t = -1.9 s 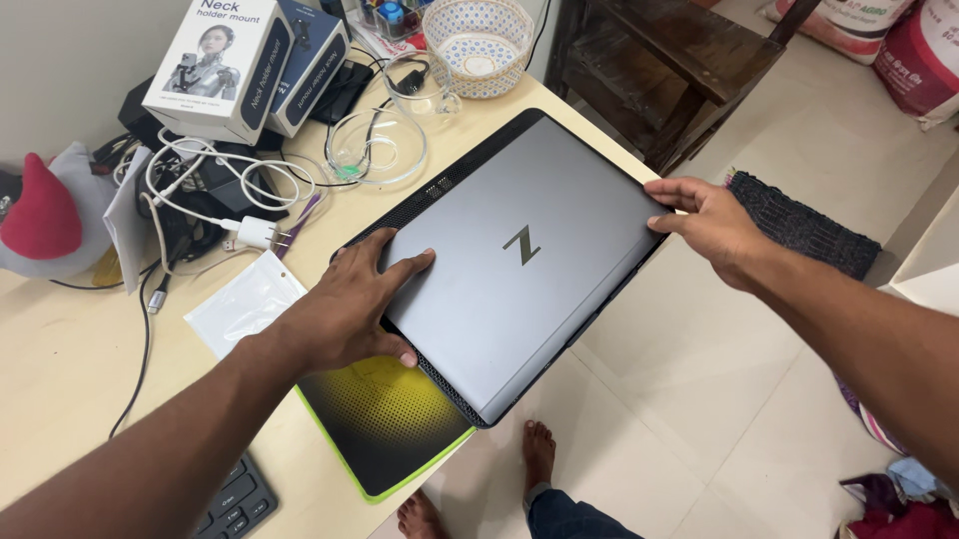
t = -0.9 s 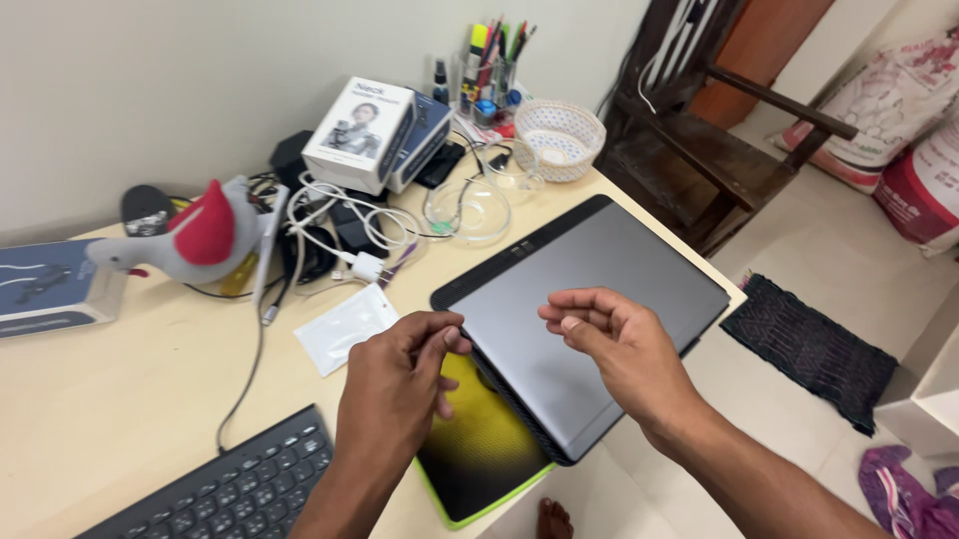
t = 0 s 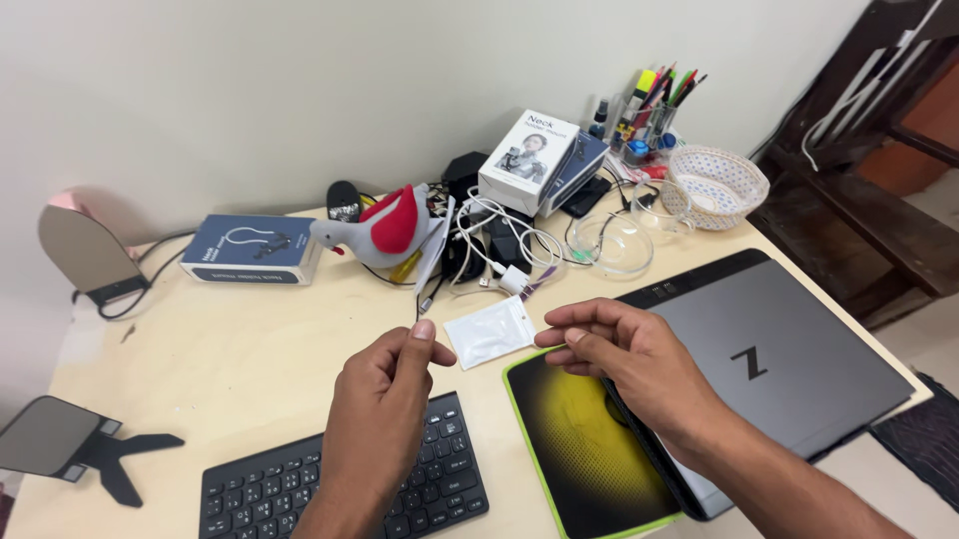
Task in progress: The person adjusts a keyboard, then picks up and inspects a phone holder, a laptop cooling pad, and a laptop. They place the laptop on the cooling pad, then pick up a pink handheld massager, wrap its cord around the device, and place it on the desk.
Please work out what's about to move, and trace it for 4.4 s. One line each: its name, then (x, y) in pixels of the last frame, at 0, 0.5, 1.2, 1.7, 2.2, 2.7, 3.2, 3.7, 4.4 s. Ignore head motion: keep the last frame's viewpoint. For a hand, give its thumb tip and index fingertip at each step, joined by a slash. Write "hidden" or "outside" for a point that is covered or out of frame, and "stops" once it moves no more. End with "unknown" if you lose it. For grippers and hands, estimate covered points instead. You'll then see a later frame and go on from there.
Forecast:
black folding phone stand: (82, 449) (82, 449) (82, 449) (82, 449) (82, 449) (206, 411) (262, 401) (258, 385) (245, 377)
left hand: (426, 322)/(449, 370) (453, 330)/(473, 373) (343, 361)/(362, 375) (146, 374)/(170, 369) (53, 419)/(36, 376) (148, 383)/(170, 373) (201, 372)/(222, 366) (188, 360)/(208, 356) (169, 349)/(187, 344)
right hand: (572, 329)/(549, 320) (593, 328)/(569, 320) (476, 339)/(458, 334) (322, 350)/(318, 342) (261, 351)/(266, 342) (260, 348)/(265, 341) (243, 346)/(250, 337) (214, 363)/(229, 342) (196, 342)/(209, 322)

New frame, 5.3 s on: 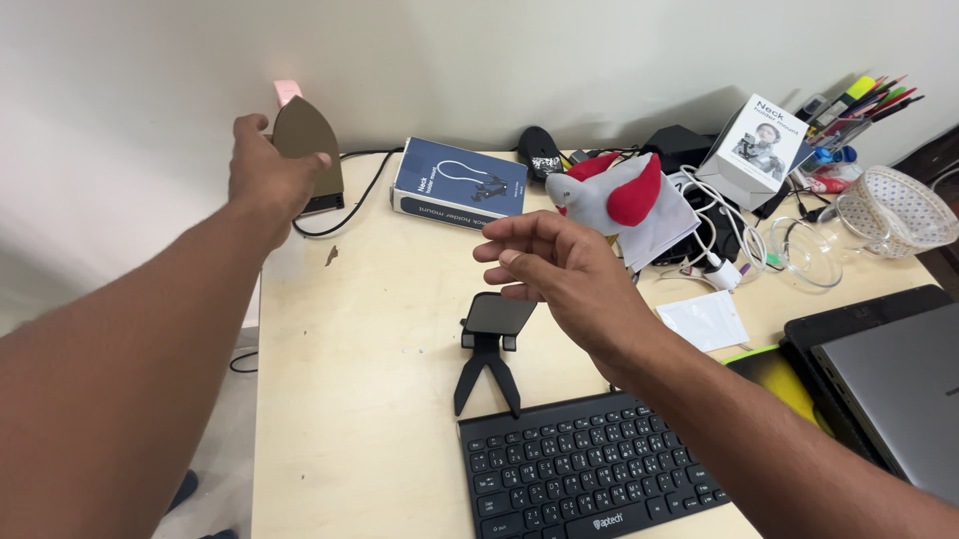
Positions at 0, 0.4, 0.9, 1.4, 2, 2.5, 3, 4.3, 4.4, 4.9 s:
pink travel iron with black cord: (309, 153) (316, 176) (309, 184) (417, 188) (563, 240) (686, 265) (813, 268) (873, 266) stops
pink detachable iron handle: (286, 91) (285, 120) (264, 127) (397, 104) (578, 134) (749, 147) (923, 177) outside outside outside
left hand: (323, 161)/(256, 119) (322, 190)/(290, 163) (319, 199)/(284, 163) (428, 208)/(408, 147) (528, 264)/(556, 185) (666, 287)/(750, 195) (515, 253)/(502, 176) (637, 34)/(636, 45) (665, 31)/(674, 38) (728, 104)/(749, 101)
right hand: (506, 254)/(489, 237) (516, 254)/(498, 236) (529, 252)/(509, 238) (525, 246)/(511, 212) (619, 195)/(532, 230) (707, 211)/(655, 193) (885, 218)/(801, 195) (953, 227)/(881, 205) (951, 230)/(877, 210) outside/(899, 199)

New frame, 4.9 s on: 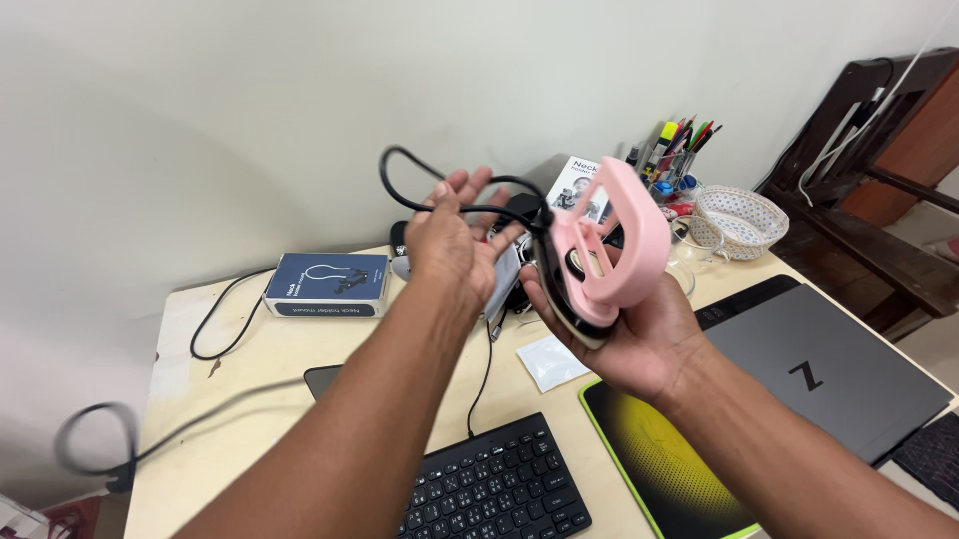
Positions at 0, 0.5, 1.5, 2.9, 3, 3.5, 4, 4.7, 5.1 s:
pink travel iron with black cord: (577, 284) (572, 283) (610, 277) (594, 294) (593, 296) (599, 286) (627, 284) (645, 288) (631, 295)
pink detachable iron handle: (634, 225) (628, 226) (661, 221) (634, 240) (634, 246) (653, 240) (681, 239) (699, 245) (674, 252)
left hand: (436, 186)/(464, 178) (431, 223)/(462, 215) (443, 376)/(471, 389) (542, 283)/(574, 259) (542, 283)/(567, 253) (492, 253)/(540, 252) (367, 285)/(387, 276) (491, 216)/(510, 217) (500, 298)/(478, 295)
right hand: (608, 232)/(565, 228) (595, 231)/(552, 228) (639, 235)/(599, 226) (609, 257)/(567, 253) (610, 263)/(567, 259) (622, 259)/(586, 245) (649, 257)/(615, 242) (672, 264)/(633, 250) (656, 266)/(615, 259)

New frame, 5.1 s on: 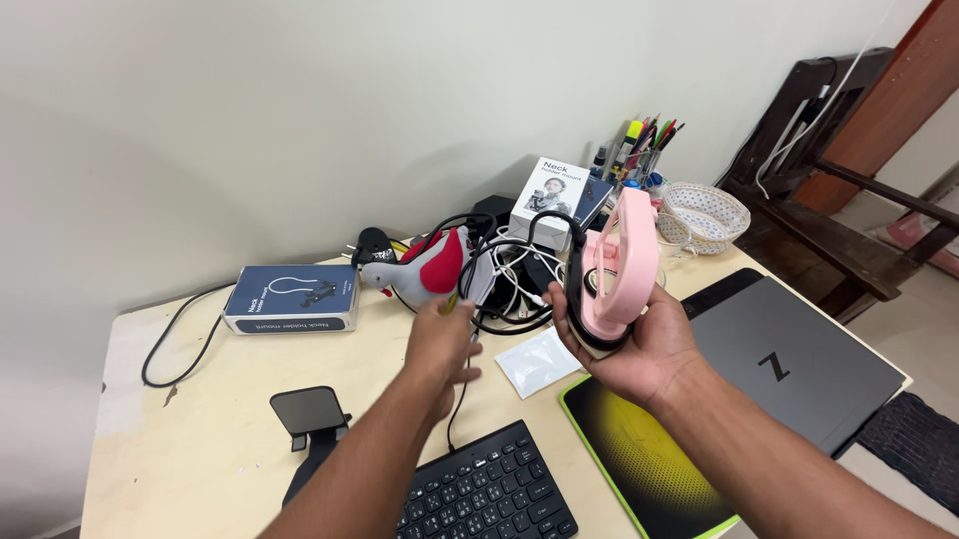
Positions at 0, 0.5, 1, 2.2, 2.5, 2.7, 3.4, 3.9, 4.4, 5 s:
pink travel iron with black cord: (596, 296) (582, 304) (613, 307) (574, 314) (512, 315) (476, 333) (472, 353) (474, 350) (483, 357) (463, 347)
pink detachable iron handle: (635, 252) (613, 255) (596, 257) (573, 229) (538, 226) (474, 245) (464, 260) (481, 268) (492, 280) (355, 200)
left hand: (468, 306)/(447, 303) (509, 309)/(523, 316) (558, 285)/(568, 295) (541, 271)/(521, 216) (490, 241)/(476, 208) (426, 231)/(424, 229) (411, 246)/(404, 254) (445, 256)/(418, 232) (483, 284)/(467, 228) (338, 210)/(370, 222)
right hand: (619, 266)/(580, 261) (613, 272)/(562, 267) (629, 260)/(586, 255) (640, 263)/(592, 286) (566, 294)/(520, 296) (523, 309)/(479, 323) (507, 330)/(471, 338) (511, 337)/(477, 341) (520, 343)/(480, 345) (506, 341)/(477, 355)

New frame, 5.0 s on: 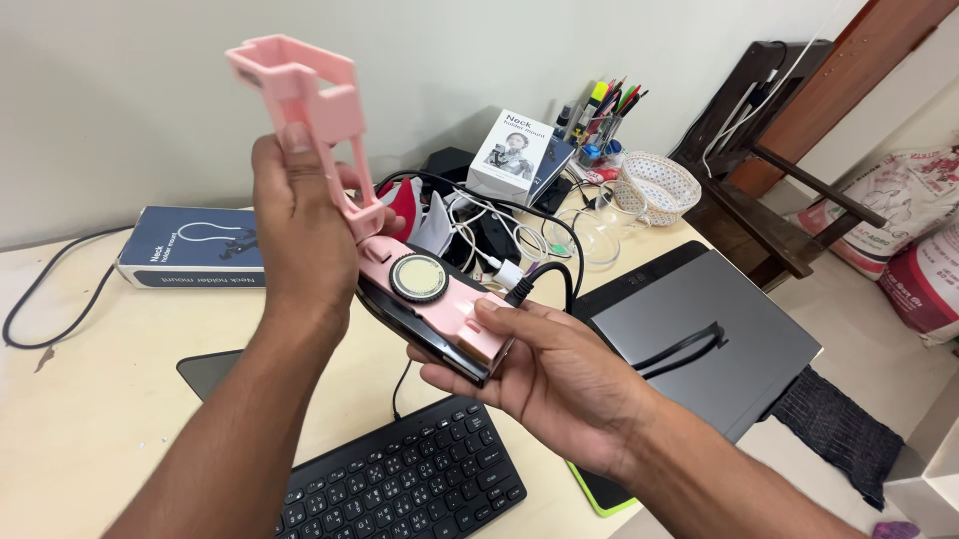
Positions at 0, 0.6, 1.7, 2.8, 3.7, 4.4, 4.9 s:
pink travel iron with black cord: (435, 304) (464, 296) (472, 294) (450, 319) (400, 254) (435, 343) (419, 198)
pink detachable iron handle: (312, 120) (313, 212) (369, 280) (431, 346) (381, 281) (406, 364) (401, 232)
left hand: (291, 128)/(328, 152) (270, 207)/(274, 218) (353, 208)/(371, 244) (414, 264)/(426, 291) (353, 209)/(350, 226) (429, 261)/(431, 274) (371, 149)/(372, 169)
right hand: (484, 299)/(449, 314) (520, 284)/(481, 303) (530, 270)/(497, 261) (570, 241)/(530, 259) (452, 325)/(467, 325) (490, 285)/(470, 268) (423, 309)/(408, 310)

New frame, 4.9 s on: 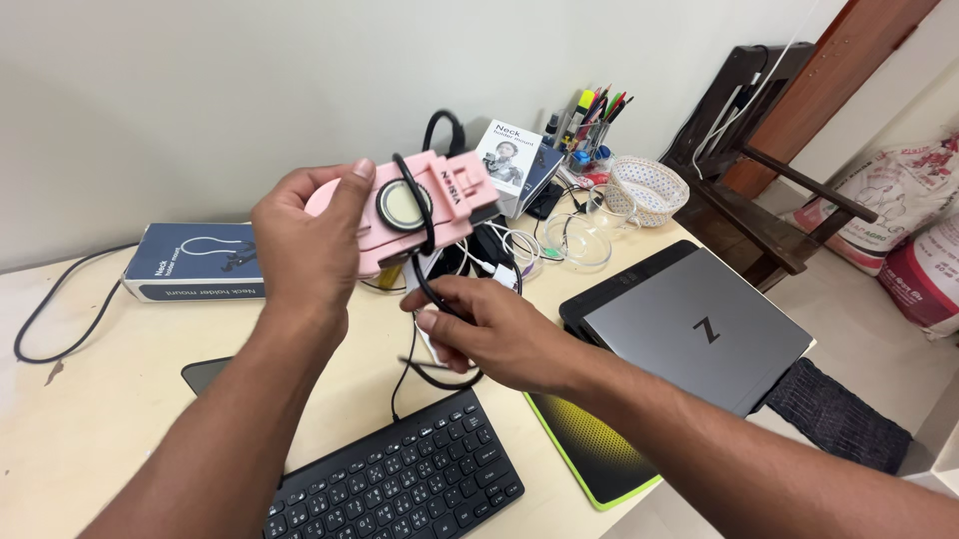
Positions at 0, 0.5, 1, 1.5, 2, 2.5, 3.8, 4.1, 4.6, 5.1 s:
pink travel iron with black cord: (412, 207) (441, 298) (464, 320) (454, 256) (422, 230) (444, 304) (428, 227) (439, 231) (446, 294) (468, 267)
pink detachable iron handle: (396, 240) (459, 313) (440, 336) (424, 290) (404, 260) (465, 320) (406, 252) (427, 272) (464, 306) (446, 290)
left hand: (365, 162)/(366, 181) (454, 255)/(447, 246) (474, 236)/(459, 265) (376, 188)/(425, 215) (346, 189)/(356, 225) (462, 252)/(441, 248) (366, 186)/(356, 215) (426, 188)/(399, 208) (447, 223)/(419, 229) (408, 138)/(420, 191)
right hand: (418, 314)/(404, 315) (467, 291)/(480, 282) (489, 274)/(502, 260) (497, 270)/(476, 251) (430, 331)/(418, 346) (469, 307)/(483, 298) (431, 313)/(436, 302) (440, 296)/(447, 276) (454, 273)/(469, 262) (503, 182)/(488, 200)

